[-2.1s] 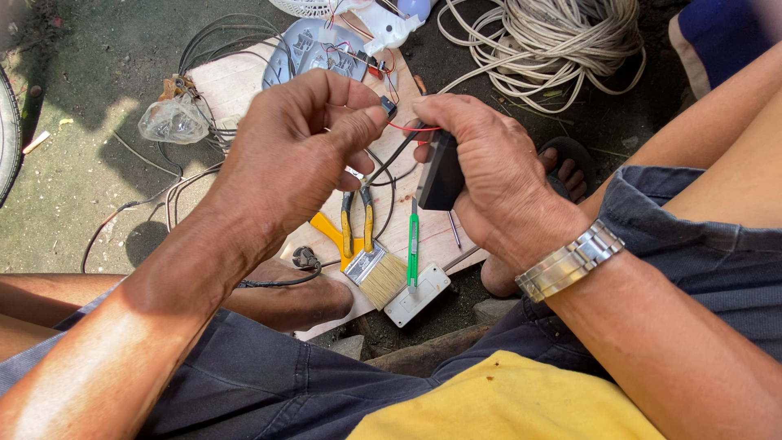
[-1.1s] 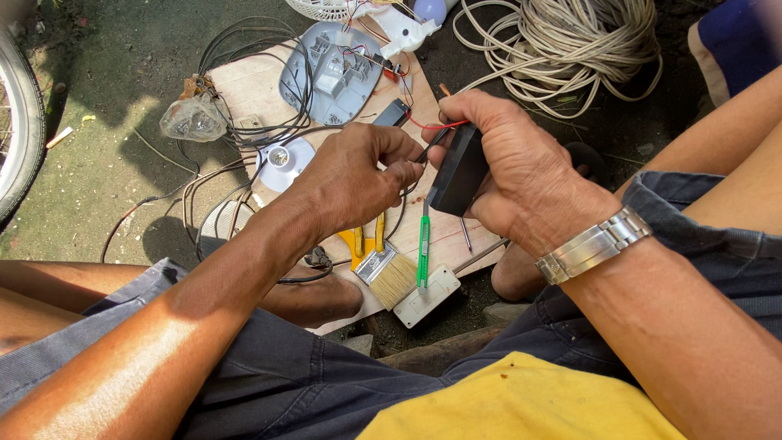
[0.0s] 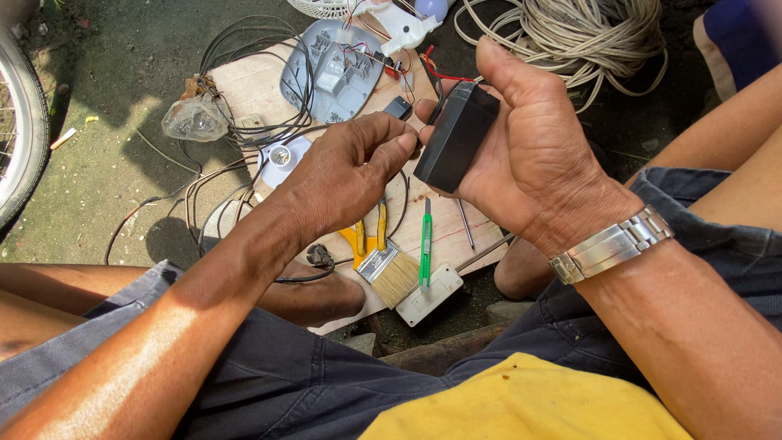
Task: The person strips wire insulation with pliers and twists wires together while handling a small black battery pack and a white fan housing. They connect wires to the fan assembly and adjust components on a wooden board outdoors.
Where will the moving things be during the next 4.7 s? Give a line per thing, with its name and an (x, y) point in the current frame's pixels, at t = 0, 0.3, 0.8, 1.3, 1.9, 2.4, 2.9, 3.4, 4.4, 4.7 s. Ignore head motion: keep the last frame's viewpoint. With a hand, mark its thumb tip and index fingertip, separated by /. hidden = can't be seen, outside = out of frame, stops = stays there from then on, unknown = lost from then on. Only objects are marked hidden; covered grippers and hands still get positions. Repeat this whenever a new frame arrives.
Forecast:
black battery pack with red and black wires: (457, 137) (455, 126) (461, 91) (453, 73) (442, 84) (440, 78) (440, 77) (454, 85) (460, 135) (478, 144)
left hand: (414, 145)/(415, 160) (416, 135)/(420, 163) (439, 118)/(416, 124) (415, 93)/(430, 99) (400, 146)/(428, 137) (367, 22)/outside (390, 44)/(401, 7) (450, 129)/(425, 117) (457, 165)/(434, 209) (466, 163)/(464, 211)
right hand: (492, 31)/(437, 66) (497, 52)/(443, 72) (485, 44)/(436, 53) (494, 26)/(432, 19) (480, 32)/(418, 64) (475, 17)/(406, 50) (470, 25)/(406, 47) (465, 38)/(432, 3) (466, 54)/(424, 58) (472, 65)/(455, 74)

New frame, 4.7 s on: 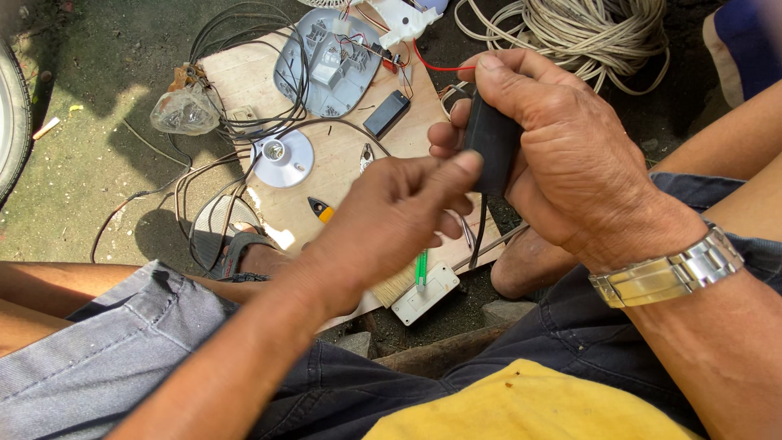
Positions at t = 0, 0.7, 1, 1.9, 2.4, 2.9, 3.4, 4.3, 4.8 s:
black battery pack with red and black wires: (490, 141) (491, 171) (476, 186) (455, 198) (471, 195) (470, 199) (463, 195) (459, 185) (463, 188)
pliers with yellow and grey handles: (367, 159) (367, 159) (367, 159) (378, 164) (378, 130) (388, 77) (373, 69) (392, 56) (390, 64)
left hand: (477, 160)/(472, 209) (371, 183)/(367, 200) (356, 203)/(348, 213) (391, 207)/(349, 190) (403, 157)/(401, 175) (408, 123)/(399, 132) (402, 117)/(398, 116) (420, 121)/(410, 115) (420, 123)/(409, 120)
right hand: (488, 58)/(468, 67) (465, 113)/(464, 118) (450, 130)/(449, 141) (445, 142)/(442, 145) (458, 135)/(457, 140) (453, 139)/(451, 144) (436, 128)/(436, 139) (447, 121)/(442, 126) (442, 127)/(440, 131)

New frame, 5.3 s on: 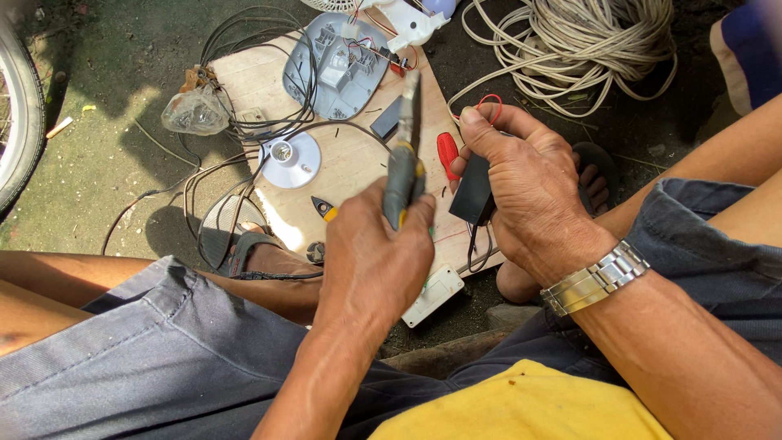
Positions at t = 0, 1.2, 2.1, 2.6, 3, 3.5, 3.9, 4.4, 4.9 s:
pliers with yellow and grey handles: (403, 171) (429, 188) (425, 182) (428, 186) (434, 183) (430, 176) (430, 189) (430, 193) (401, 176)
left hand: (425, 193)/(416, 202) (451, 210)/(436, 216) (439, 205)/(422, 212) (441, 205)/(431, 215) (444, 204)/(433, 207) (442, 197)/(430, 205) (453, 197)/(446, 212) (452, 198)/(449, 210) (403, 207)/(390, 203)
right hand: (469, 114)/(470, 119) (454, 127)/(458, 131) (459, 123)/(453, 133) (459, 130)/(455, 136) (460, 130)/(459, 140) (455, 123)/(452, 135) (455, 129)/(451, 133) (456, 131)/(452, 138) (431, 132)/(429, 133)

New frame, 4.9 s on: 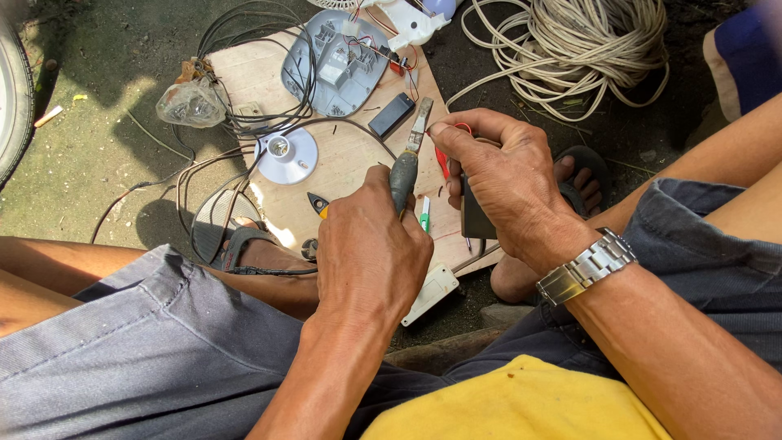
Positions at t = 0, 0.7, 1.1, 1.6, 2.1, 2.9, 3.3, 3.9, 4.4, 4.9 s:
pliers with yellow and grey handles: (404, 174) (410, 170) (412, 175) (413, 177) (416, 174) (403, 171) (399, 169) (404, 184) (388, 166) (410, 172)
left hand: (405, 205)/(392, 201) (429, 192)/(414, 176) (433, 199)/(420, 192) (434, 201)/(417, 196) (430, 200)/(416, 187) (398, 203)/(388, 190) (419, 194)/(407, 187) (414, 175)/(438, 184) (414, 168)/(410, 166) (436, 180)/(431, 173)
right hand: (436, 130)/(433, 131) (445, 121)/(439, 133) (438, 124)/(432, 138) (439, 124)/(435, 133) (439, 121)/(434, 130) (435, 135)/(427, 161) (442, 120)/(432, 145) (443, 106)/(435, 133) (436, 97)/(418, 108) (439, 109)/(432, 114)

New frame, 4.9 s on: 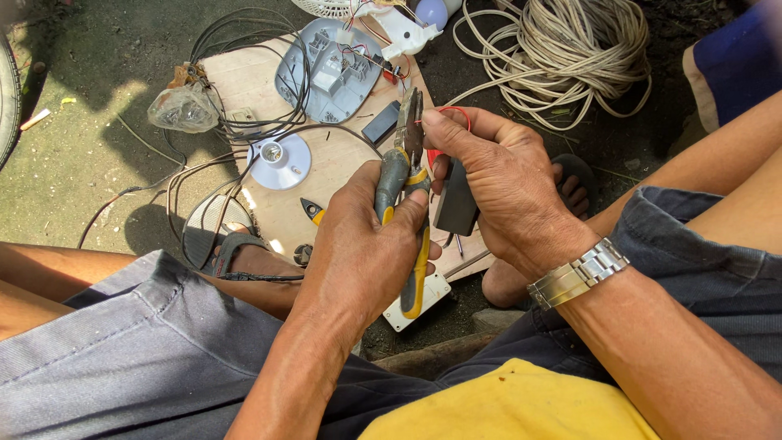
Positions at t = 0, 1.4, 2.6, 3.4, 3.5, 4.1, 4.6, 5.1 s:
pliers with yellow and grey handles: (402, 178) (409, 171) (360, 188) (395, 184) (397, 184) (398, 183) (404, 177) (403, 175)
left hand: (428, 187)/(422, 180) (429, 192)/(409, 181) (375, 193)/(379, 194) (415, 196)/(411, 180) (419, 200)/(414, 186) (425, 198)/(413, 185) (425, 197)/(410, 186) (425, 195)/(402, 187)
right hand: (432, 117)/(424, 123) (435, 109)/(428, 119) (446, 93)/(441, 119) (457, 100)/(439, 110) (455, 106)/(439, 111) (448, 112)/(441, 114) (440, 116)/(434, 119) (439, 119)/(431, 118)

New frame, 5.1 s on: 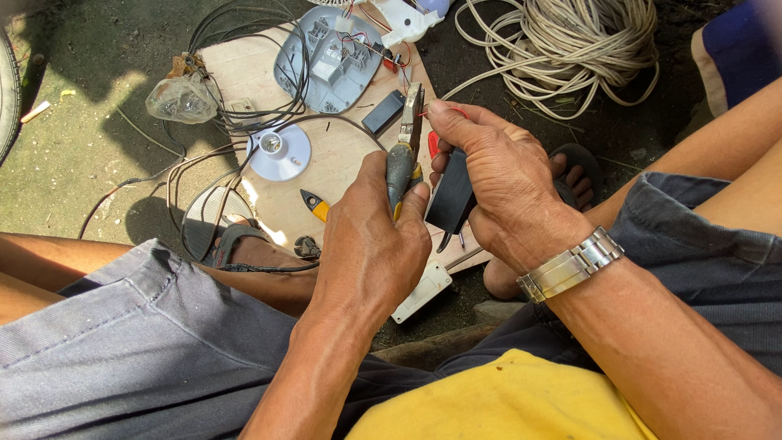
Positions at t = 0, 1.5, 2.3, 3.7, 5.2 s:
pliers with yellow and grey handles: (402, 169) (396, 169) (395, 175) (403, 169) (367, 185)
left hand: (424, 189)/(400, 182) (405, 190)/(393, 178) (403, 192)/(394, 182) (418, 190)/(402, 172) (386, 194)/(388, 211)
right hand: (439, 111)/(431, 111) (435, 117)/(427, 124) (430, 121)/(420, 126) (430, 115)/(424, 123) (462, 94)/(445, 113)

